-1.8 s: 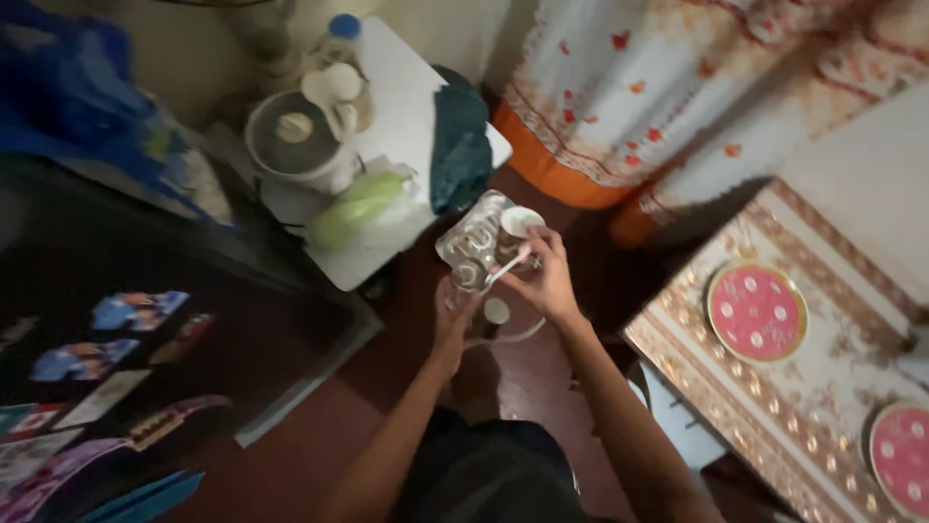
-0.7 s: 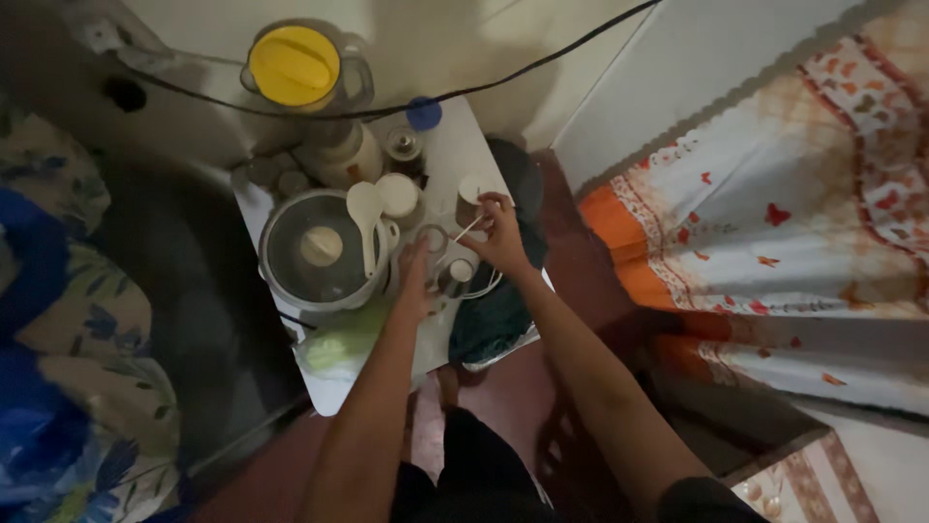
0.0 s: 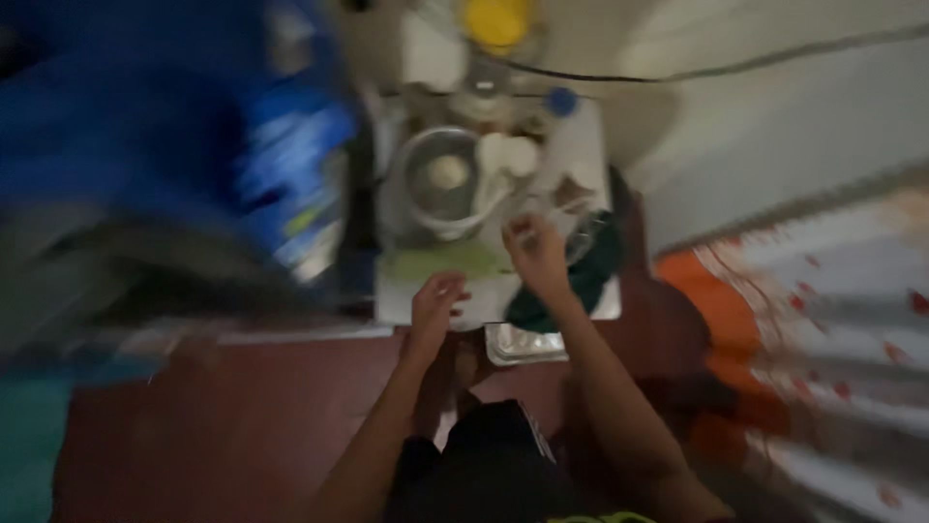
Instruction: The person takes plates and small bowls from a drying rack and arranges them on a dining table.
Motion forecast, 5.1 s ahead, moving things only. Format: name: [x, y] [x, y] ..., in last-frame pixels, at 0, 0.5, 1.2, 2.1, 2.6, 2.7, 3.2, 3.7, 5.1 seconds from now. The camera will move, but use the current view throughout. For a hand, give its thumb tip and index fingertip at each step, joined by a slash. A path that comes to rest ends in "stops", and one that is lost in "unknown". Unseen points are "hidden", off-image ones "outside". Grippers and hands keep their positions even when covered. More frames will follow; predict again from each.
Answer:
left hand: [457, 285]/[456, 279] [305, 341]/[312, 328] [102, 446]/[88, 436] outside outside outside outside outside outside
right hand: [504, 236]/[512, 227] [389, 299]/[383, 306] [140, 348]/[146, 359] outside outside outside outside outside outside

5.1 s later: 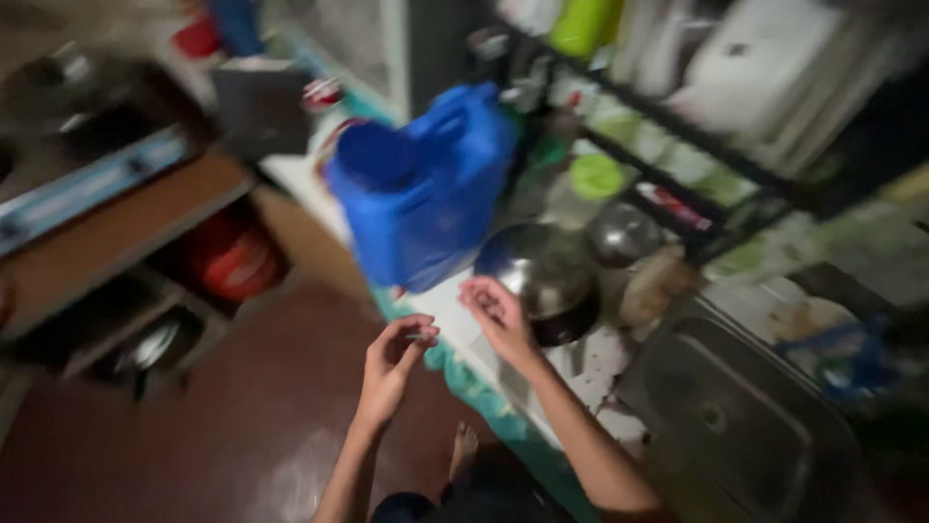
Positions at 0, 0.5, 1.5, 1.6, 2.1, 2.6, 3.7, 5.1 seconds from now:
small white saucer: hidden [643, 9] [676, 14] [664, 7] [673, 6] [643, 1] [665, 23] [546, 16]
small white saucer: hidden outside outside outside outside [659, 3] [675, 24] [619, 43]
left hand: [423, 337]/[429, 321] [594, 100]/[600, 82] [640, 72]/[658, 43] [638, 61]/[649, 46] [657, 60]/[663, 56] [629, 45]/outside [650, 59]/[659, 31] [516, 11]/outside
right hand: [468, 296]/[464, 287] [636, 70]/[661, 58] [644, 94]/[674, 52] [631, 80]/[662, 42] [646, 80]/[680, 36] [638, 75]/[668, 16] [665, 75]/[695, 32] [648, 98]/[649, 107]

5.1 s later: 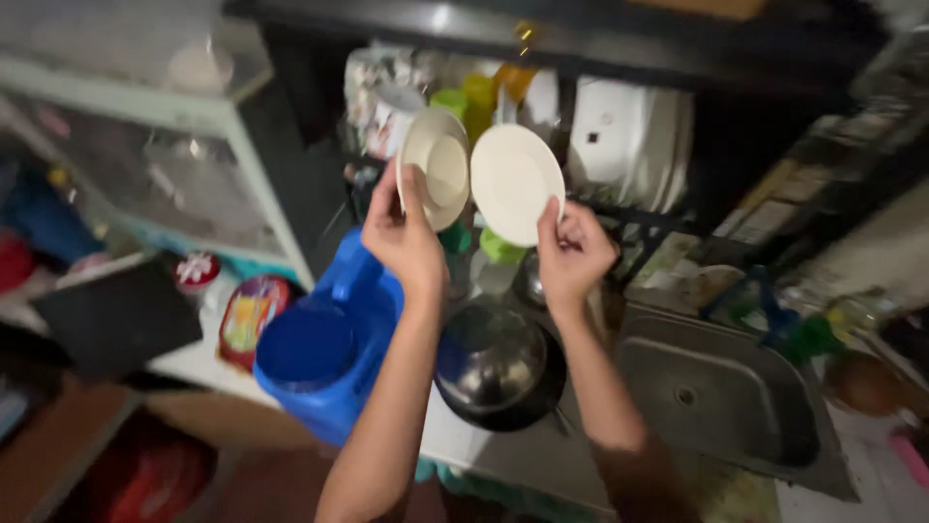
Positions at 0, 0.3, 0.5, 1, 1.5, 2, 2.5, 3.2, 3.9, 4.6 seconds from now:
small white saucer: [434, 169] [452, 268] [433, 359] outside outside hidden hidden hidden hidden hidden
small white saucer: [517, 183] [496, 282] [440, 338] outside outside hidden hidden hidden hidden hidden
left hand: [406, 175]/[402, 161] [457, 304]/[453, 290] [484, 395]/[484, 377] outside outside unknown
right hand: [551, 206]/[555, 212] [523, 263]/[524, 283] [487, 312]/[472, 313] [326, 520]/[313, 517] outside outside unknown

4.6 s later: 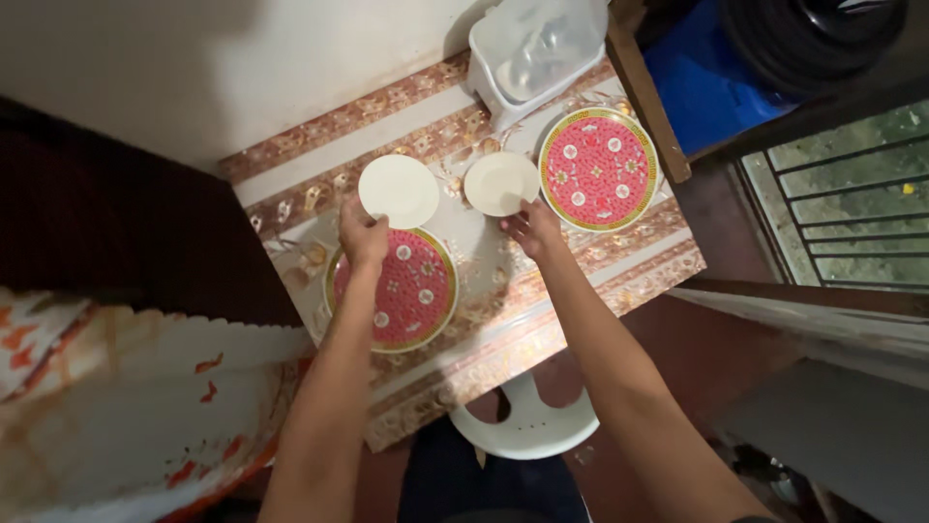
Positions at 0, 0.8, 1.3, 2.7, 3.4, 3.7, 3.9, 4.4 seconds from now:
small white saucer: [398, 192] [312, 231] [312, 231] [312, 231] [312, 231] [312, 231] [312, 231] [327, 231]
pink patterned plate with yellow rim: [392, 288] [392, 288] [392, 288] [422, 304] [467, 284] [478, 279] [483, 278] [505, 279]
pink patterned plate with yellow rim: [598, 170] [600, 167] [589, 192] [595, 192] [603, 188] [617, 193] stops
left hand: [386, 210]/[360, 189] [392, 224]/[365, 205] [390, 214]/[374, 190] [387, 304]/[361, 279] [422, 283]/[409, 259] [434, 274]/[417, 255] [388, 264]/[371, 253] [365, 274]/[346, 241]
right hand: [522, 199]/[519, 194] [534, 221]/[562, 187] [529, 253]/[548, 219] [541, 260]/[559, 217] [556, 257]/[569, 213] [566, 258]/[580, 216] [534, 248]/[547, 210] [501, 281]/[503, 245]

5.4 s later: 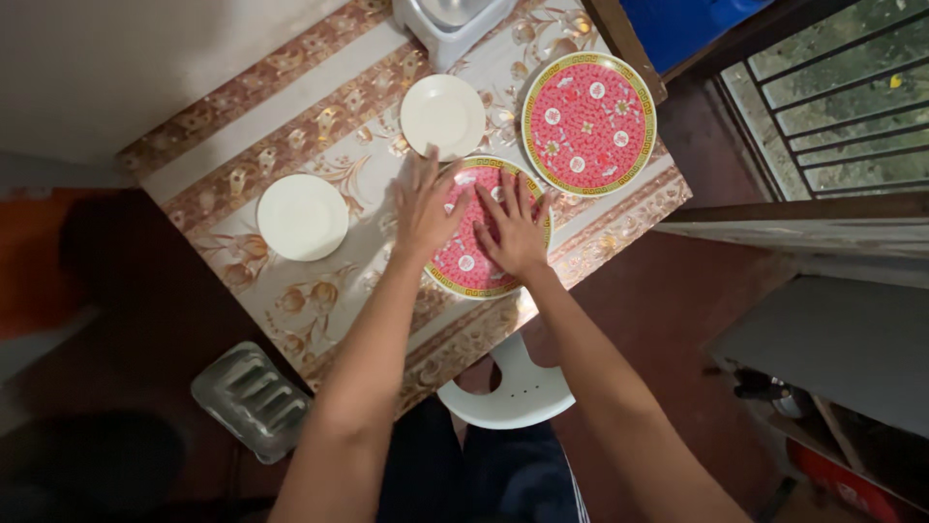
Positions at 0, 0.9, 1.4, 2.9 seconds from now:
small white saucer: [302, 216] [302, 216] [266, 228] [246, 216]
small white saucer: [443, 118] [398, 114] [394, 112] [332, 164]
pink patterned plate with yellow rim: [478, 227] [466, 208] stops
left hand: [469, 192]/[459, 162] [406, 163]/[378, 131] [322, 244]/[295, 207] [314, 303]/[274, 276]
right hand: [476, 226]/[480, 186] [462, 207]/[466, 166] [380, 193]/[382, 132] [398, 234]/[413, 184]

